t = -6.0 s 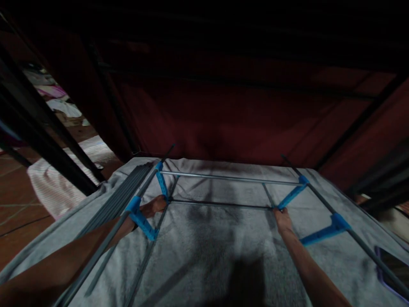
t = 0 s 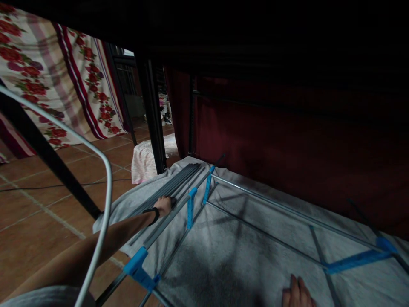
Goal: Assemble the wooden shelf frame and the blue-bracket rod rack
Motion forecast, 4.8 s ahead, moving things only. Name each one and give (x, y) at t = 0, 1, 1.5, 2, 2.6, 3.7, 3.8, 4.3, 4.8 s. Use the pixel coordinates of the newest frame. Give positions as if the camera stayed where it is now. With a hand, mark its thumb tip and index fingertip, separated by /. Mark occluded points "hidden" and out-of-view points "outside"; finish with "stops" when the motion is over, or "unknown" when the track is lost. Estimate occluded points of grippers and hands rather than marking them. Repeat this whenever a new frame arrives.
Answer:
silver metal rod: hidden hidden hidden (232, 162) (265, 199) (257, 254) (258, 255) (256, 263) (257, 264)

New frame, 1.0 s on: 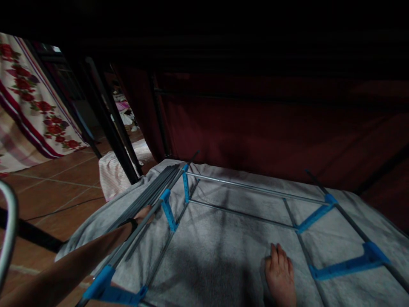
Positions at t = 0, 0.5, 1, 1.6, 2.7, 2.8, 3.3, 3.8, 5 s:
silver metal rod: hidden hidden (200, 158) (236, 186) (239, 237) (241, 238) (241, 245) (242, 245) (237, 236)
right hand: (270, 266)/(266, 261) (271, 263)/(266, 253) (271, 259)/(272, 244) (272, 257)/(273, 244) (294, 259)/(291, 253) (299, 260)/(295, 254) (297, 263)/(296, 261) (297, 264)/(297, 264) (300, 240)/(299, 243)

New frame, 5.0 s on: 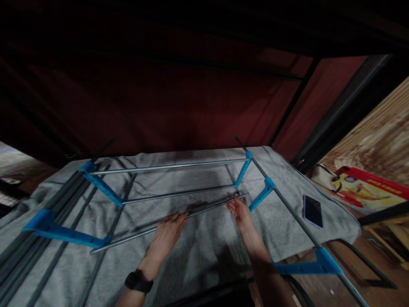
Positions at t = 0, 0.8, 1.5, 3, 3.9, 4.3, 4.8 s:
silver metal rod: (183, 217) (195, 200) (193, 193) (194, 190) (196, 187) stops
metal rod rack with blue brackets: (179, 166) (179, 166) (179, 166) (179, 166) (190, 169) stops
left hand: (184, 221)/(188, 215) (192, 205)/(198, 200) (186, 196)/(193, 192) (184, 195)/(192, 188) (119, 200)/(119, 196) stops
right hand: (234, 197)/(234, 198) (240, 192)/(241, 193) (236, 190)/(237, 189) (236, 187)/(237, 186) (219, 178)/(222, 185) stops

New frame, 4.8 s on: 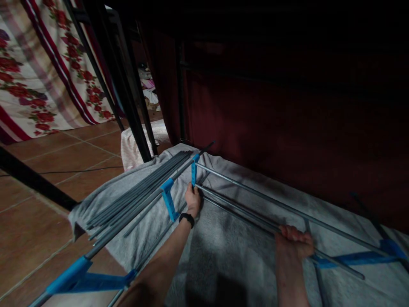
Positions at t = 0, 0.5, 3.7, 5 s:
silver metal rod: (263, 222) (258, 219) (246, 208) (248, 206)
metal rod rack with blue brackets: (272, 200) (266, 195) (249, 187) (248, 183)
left hand: (195, 187)/(196, 184) (196, 186)/(197, 183) (344, 263)/(324, 255) (338, 261)/(324, 254)
right hand: (302, 235)/(302, 244) (311, 242)/(310, 249) (335, 260)/(330, 250) (333, 260)/(330, 250)

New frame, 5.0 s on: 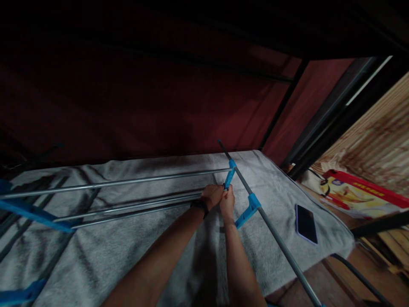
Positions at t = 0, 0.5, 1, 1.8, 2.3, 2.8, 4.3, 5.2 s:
left hand: (226, 193)/(222, 194) (226, 193)/(222, 195) (226, 193)/(222, 195) (225, 195)/(221, 196) (225, 198)/(221, 199) (220, 196)/(219, 196) stops
right hand: (225, 194)/(223, 189) (224, 195)/(222, 189) (224, 195)/(223, 189) (223, 197)/(222, 191) (222, 198)/(221, 192) (231, 181)/(223, 186) unknown

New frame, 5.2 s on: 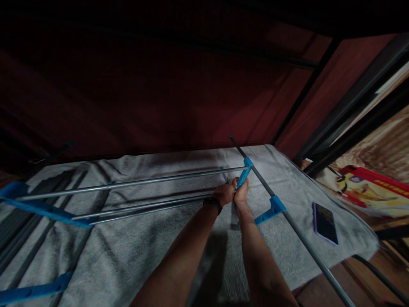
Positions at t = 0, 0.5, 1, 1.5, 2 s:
silver metal rod: (164, 200) (175, 200) (173, 203) (167, 201) (164, 201)
metal rod rack with blue brackets: (155, 179) (167, 177) (178, 175) (160, 176) (158, 177)
left hand: (234, 194)/(234, 193) (232, 196)/(234, 192) (211, 202)/(214, 200) (209, 199)/(220, 192) (209, 198)/(220, 192)

